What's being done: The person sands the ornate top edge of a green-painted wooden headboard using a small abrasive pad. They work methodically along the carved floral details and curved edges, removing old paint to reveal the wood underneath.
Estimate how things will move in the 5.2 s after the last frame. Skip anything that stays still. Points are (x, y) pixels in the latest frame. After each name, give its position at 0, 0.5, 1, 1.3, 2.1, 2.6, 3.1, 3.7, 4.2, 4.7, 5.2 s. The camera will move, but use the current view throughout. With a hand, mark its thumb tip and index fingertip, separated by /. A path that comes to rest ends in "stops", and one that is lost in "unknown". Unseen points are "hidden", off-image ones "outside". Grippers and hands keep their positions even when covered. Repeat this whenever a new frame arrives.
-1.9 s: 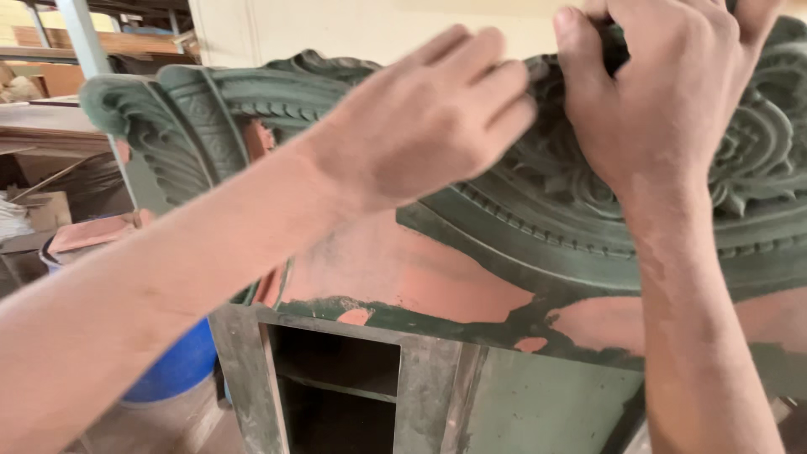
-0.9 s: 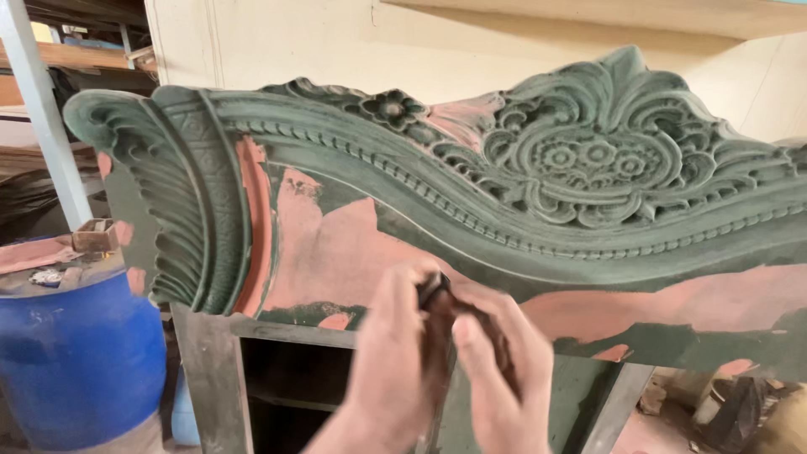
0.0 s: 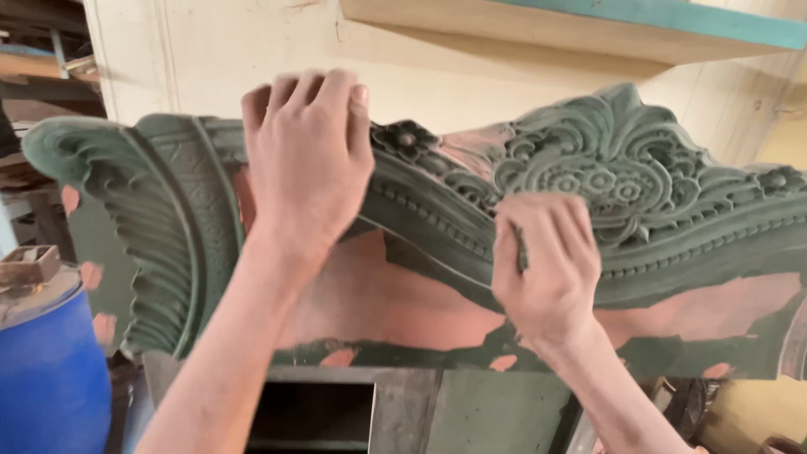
small dark folded sandpaper piece: (521, 252) hidden hidden hidden hidden (520, 295) (423, 319) hidden hidden (429, 123) (397, 106)
left hand: (356, 85)/(352, 103) (347, 92)/(335, 117) (333, 106)/(322, 122) (337, 107)/(323, 123) (355, 100)/(335, 121) (441, 359)/(424, 288) (409, 338)/(405, 305) (391, 146)/(406, 125) (381, 148)/(404, 123) (402, 148)/(411, 138) (404, 115)/(405, 100)
right hand: (509, 215)/(505, 211) (472, 184)/(458, 180) (430, 158)/(415, 160) (435, 163)/(417, 161) (442, 182)/(435, 185) (501, 289)/(513, 262) (459, 333)/(457, 307) (494, 93)/(508, 107) (486, 101)/(499, 128) (490, 121)/(495, 136) (499, 119)/(505, 136)

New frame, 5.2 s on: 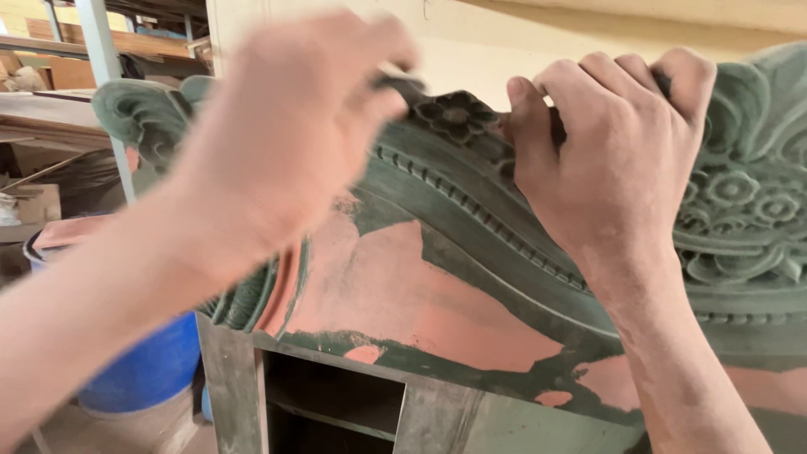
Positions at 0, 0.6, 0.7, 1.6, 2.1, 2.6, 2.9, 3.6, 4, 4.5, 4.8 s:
small dark folded sandpaper piece: (396, 83) (415, 112) (416, 109) (430, 121) (451, 124) (450, 135) (430, 109) hidden hidden hidden hidden
left hand: (403, 94)/(407, 76) (405, 133)/(448, 114) (406, 127)/(449, 111) (409, 151)/(447, 126) (437, 140)/(453, 100) (437, 147)/(439, 133) (410, 131)/(437, 121) (416, 145)/(440, 126) (443, 119)/(452, 106) (420, 150)/(438, 125) (415, 129)/(425, 119)
right hand: (541, 106)/(551, 129) (552, 109)/(560, 125) (552, 110)/(560, 127) (550, 100)/(563, 121) (540, 94)/(558, 116) (538, 93)/(559, 120) (546, 93)/(558, 121) (559, 118)/(564, 130) (559, 104)/(561, 113) (524, 107)/(534, 113) (522, 114)/(533, 121)

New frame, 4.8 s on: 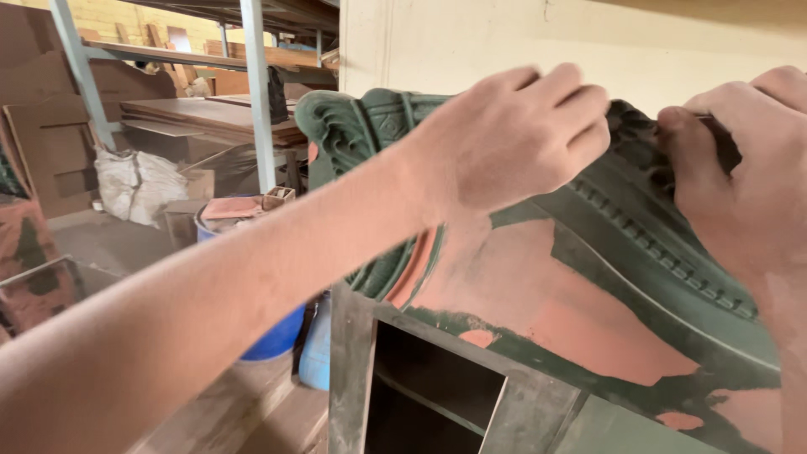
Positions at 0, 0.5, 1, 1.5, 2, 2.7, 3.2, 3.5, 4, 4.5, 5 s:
small dark folded sandpaper piece: hidden hidden (509, 185) (627, 216) (688, 127) (630, 128) (620, 124) (729, 116) (585, 121) (666, 147) (577, 123)
left hand: (566, 131)/(579, 121) (571, 131)/(592, 114) (526, 195)/(540, 173) (579, 314)/(620, 211) (573, 56)/(583, 55) (553, 62)/(538, 83) (551, 55)/(545, 64) (549, 42)/(558, 44) (540, 57)/(540, 60) (538, 54)/(523, 88) (540, 50)/(526, 80)
right hand: (678, 121)/(690, 128) (692, 120)/(703, 125) (702, 136)/(713, 124) (617, 261)/(618, 242) (705, 144)/(703, 117) (670, 166)/(651, 146) (655, 137)/(645, 136) (694, 143)/(678, 122) (613, 140)/(600, 123) (649, 148)/(628, 121) (585, 138)/(580, 120)

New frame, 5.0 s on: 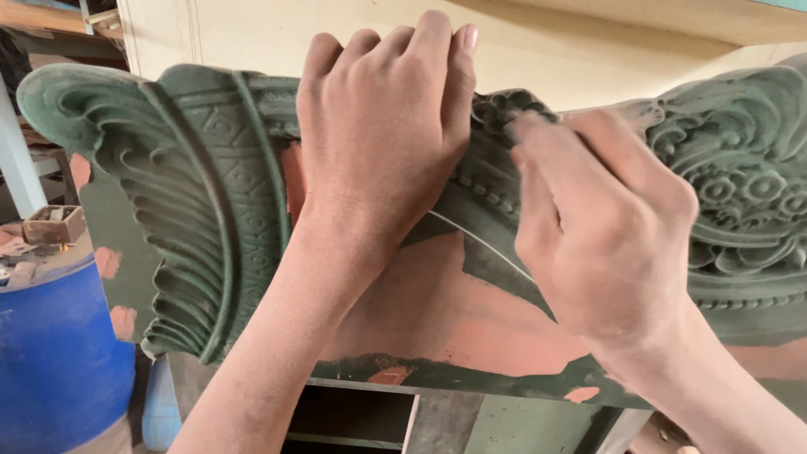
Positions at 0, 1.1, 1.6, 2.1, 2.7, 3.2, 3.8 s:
small dark folded sandpaper piece: (514, 125) (522, 129) (512, 123) (501, 117) (522, 119) (539, 120) (561, 115)
left hand: (460, 33)/(435, 70) (453, 64)/(440, 93) (426, 65)/(415, 88) unknown
right hand: (524, 142)/(519, 122) (546, 167)/(539, 154) (522, 155)/(520, 156) (521, 110)/(520, 114) (554, 135)/(541, 119) (564, 134)/(553, 126) (553, 135)/(543, 118)

